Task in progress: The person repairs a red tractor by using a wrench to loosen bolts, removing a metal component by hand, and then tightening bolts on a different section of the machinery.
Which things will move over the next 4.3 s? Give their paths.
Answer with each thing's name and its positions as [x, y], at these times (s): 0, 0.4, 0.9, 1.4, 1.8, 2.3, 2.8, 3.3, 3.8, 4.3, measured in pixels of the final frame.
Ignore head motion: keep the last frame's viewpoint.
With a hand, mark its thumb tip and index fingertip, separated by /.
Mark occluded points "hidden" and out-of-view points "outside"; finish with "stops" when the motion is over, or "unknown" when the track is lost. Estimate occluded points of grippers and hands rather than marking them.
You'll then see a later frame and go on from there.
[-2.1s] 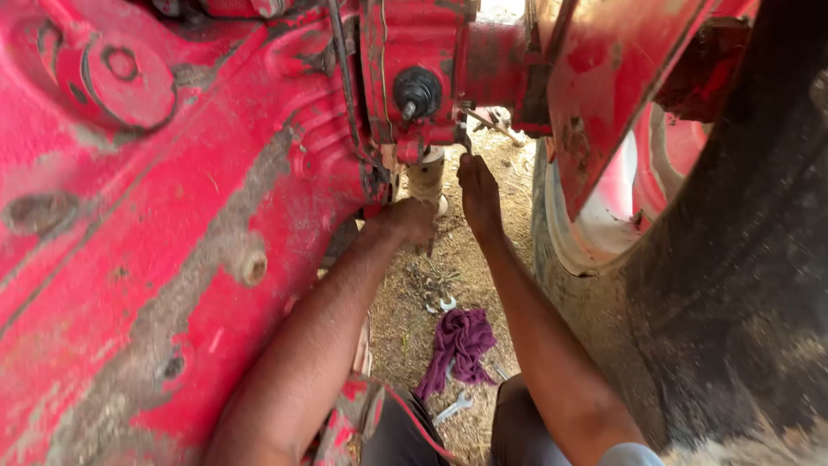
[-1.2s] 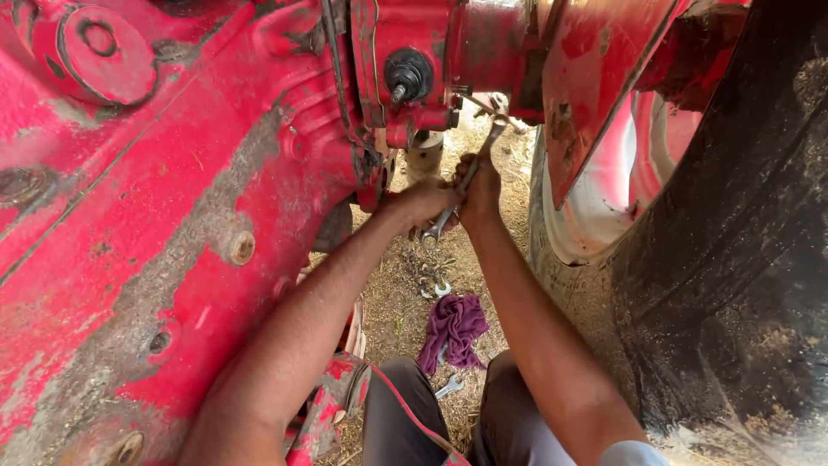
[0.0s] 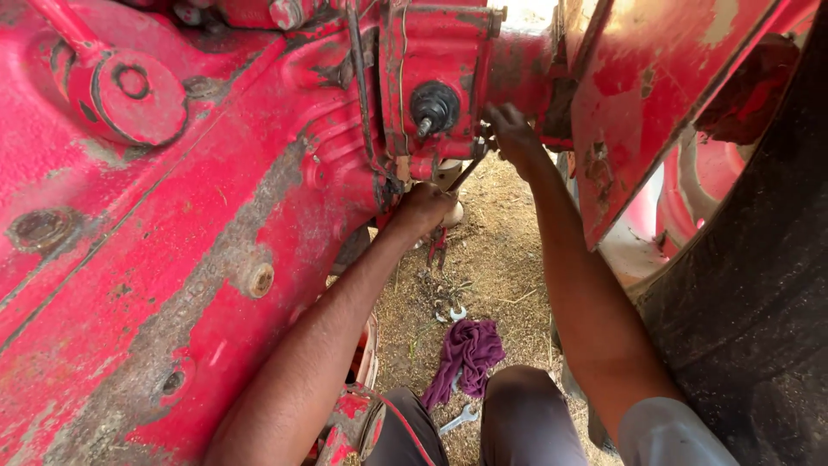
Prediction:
long steel ring spanner: [461, 180] [458, 179] [460, 179] [452, 181] [443, 188] stops
left hand: [456, 196]/[445, 217] [454, 195]/[446, 214] [453, 198]/[445, 213] [451, 203]/[441, 207] [441, 208]/[437, 215] stops

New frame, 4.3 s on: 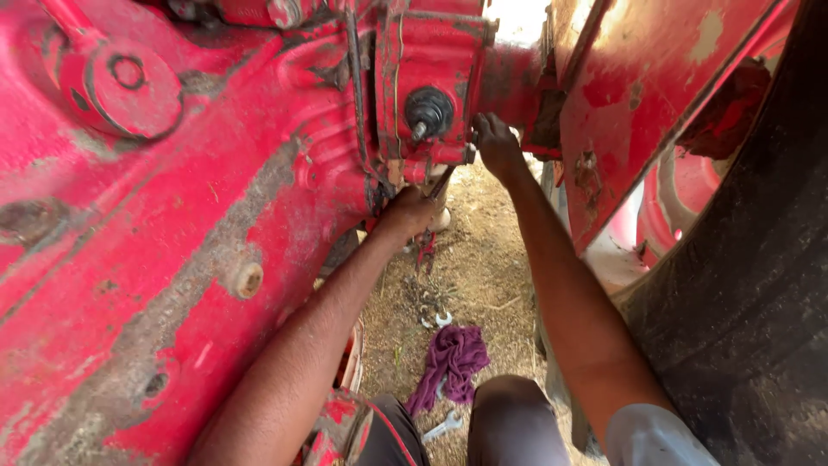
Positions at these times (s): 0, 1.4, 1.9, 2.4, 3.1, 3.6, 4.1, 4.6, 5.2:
long steel ring spanner: [439, 186] [445, 184] [462, 208] [476, 185] [495, 152] [487, 204] [492, 202] [488, 200] [493, 192]
left hand: [432, 209]/[428, 218] [444, 204]/[437, 215] [460, 233]/[447, 221] [453, 223]/[444, 210] [451, 226]/[440, 216] stops
right hand: [482, 115]/[475, 130] [493, 113]/[476, 131] [466, 150]/[477, 137] [476, 153]/[502, 112] [501, 135]/[495, 148] [507, 137]/[502, 143] [496, 135]/[491, 142] [501, 126]/[493, 134] [502, 127]/[496, 134]

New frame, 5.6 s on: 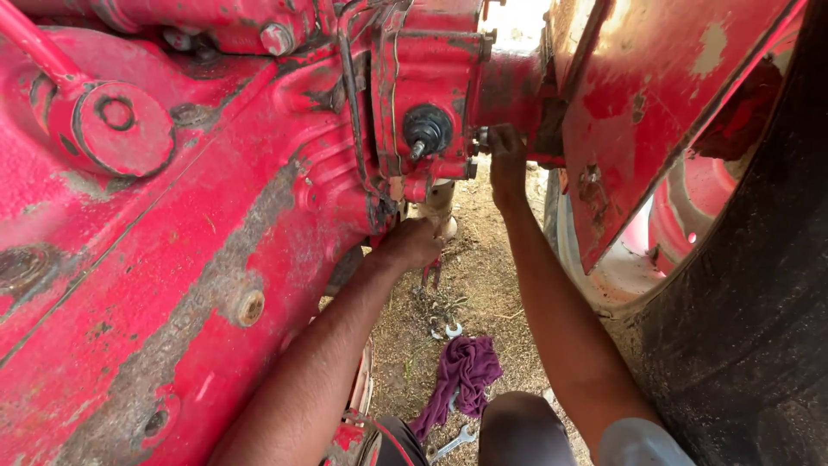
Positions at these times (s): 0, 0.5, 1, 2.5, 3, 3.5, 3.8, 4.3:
long steel ring spanner: [489, 145] [489, 193] [480, 196] [490, 131] [491, 182] [481, 192] [501, 192] [477, 175]
right hand: [492, 129]/[488, 138] [495, 127]/[490, 135] [487, 132]/[483, 134] [497, 119]/[492, 125] [492, 123]/[483, 127] [485, 127]/[470, 130] [513, 125]/[504, 129] [479, 139]/[475, 122]

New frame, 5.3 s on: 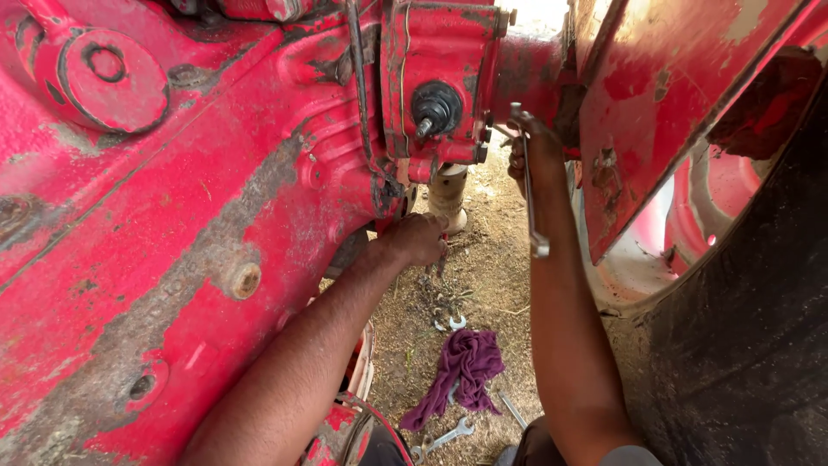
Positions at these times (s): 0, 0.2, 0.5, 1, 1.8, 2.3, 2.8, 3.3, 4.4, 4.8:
long steel ring spanner: [528, 181] [508, 189] [496, 144] [505, 198] [505, 190] [503, 172] [496, 201] [497, 144] [496, 201] [504, 165]
left hand: [433, 244]/[441, 220] [434, 251]/[438, 231] [440, 250]/[441, 232] [441, 254]/[442, 236] [439, 255]/[445, 234] [443, 254]/[445, 236] [439, 258]/[445, 243] [445, 261]/[446, 241] stops
right hand: [524, 115]/[510, 123] [507, 128]/[500, 128] [503, 131]/[495, 120] [507, 131]/[499, 136] [508, 118]/[499, 131] [504, 125]/[497, 133] [495, 129]/[484, 145] [502, 128]/[499, 137] [507, 131]/[502, 142] [505, 127]/[494, 132]

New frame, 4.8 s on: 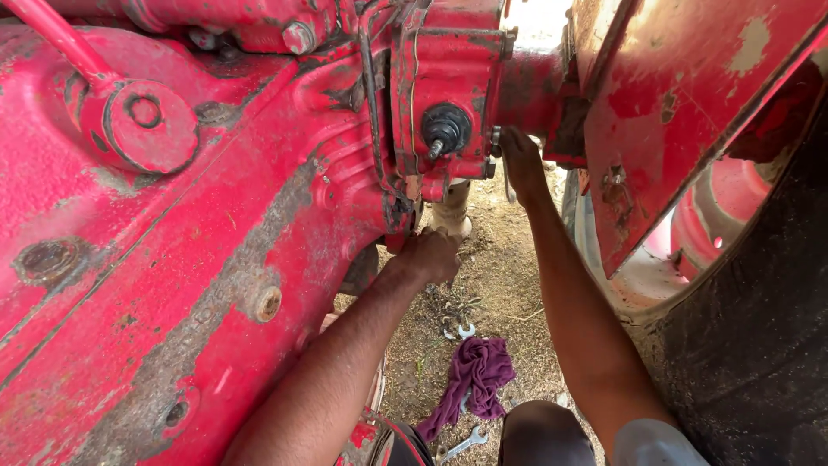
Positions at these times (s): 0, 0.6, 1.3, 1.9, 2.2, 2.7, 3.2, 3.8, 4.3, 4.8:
long steel ring spanner: [505, 168] [507, 144] [504, 174] [499, 199] [502, 204] [501, 163] [500, 159] [490, 196] [476, 198] [482, 182]
left hand: [453, 264]/[452, 246] [454, 264]/[456, 245] [452, 260]/[456, 239] [454, 256]/[455, 230] [444, 257]/[459, 234] [453, 259]/[456, 236] [440, 257]/[451, 241] [485, 223]/[457, 195] [484, 212]/[490, 193] [497, 201]/[507, 188]
right hand: [503, 131]/[492, 137] [517, 128]/[504, 140] [507, 128]/[495, 139] [501, 152]/[488, 162] [505, 160]/[491, 164] [505, 163]/[510, 145] [503, 157]/[504, 138] [511, 157]/[490, 161] [514, 74]/[494, 73] [502, 111]/[478, 112]

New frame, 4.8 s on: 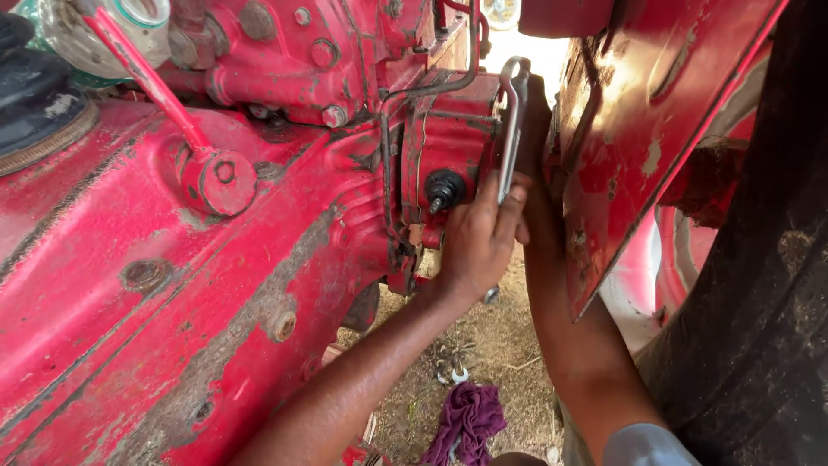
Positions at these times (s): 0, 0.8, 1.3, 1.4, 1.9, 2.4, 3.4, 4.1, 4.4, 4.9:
long steel ring spanner: [506, 177] [470, 168] [409, 255] [385, 266] [363, 163] [452, 59] outside [383, 16] hidden hidden
left hand: [518, 189]/[524, 183] [476, 185]/[464, 185] [414, 267]/[403, 269] [393, 280]/[380, 275] [365, 167]/[369, 177] outside [376, 4]/outside outside outside outside
right hand: [519, 137]/[500, 138] [484, 192]/[472, 202] [491, 237]/[470, 233] [482, 253]/[466, 247] [434, 257]/[422, 258] [417, 71]/[402, 92] outside outside outside [433, 11]/[416, 3]

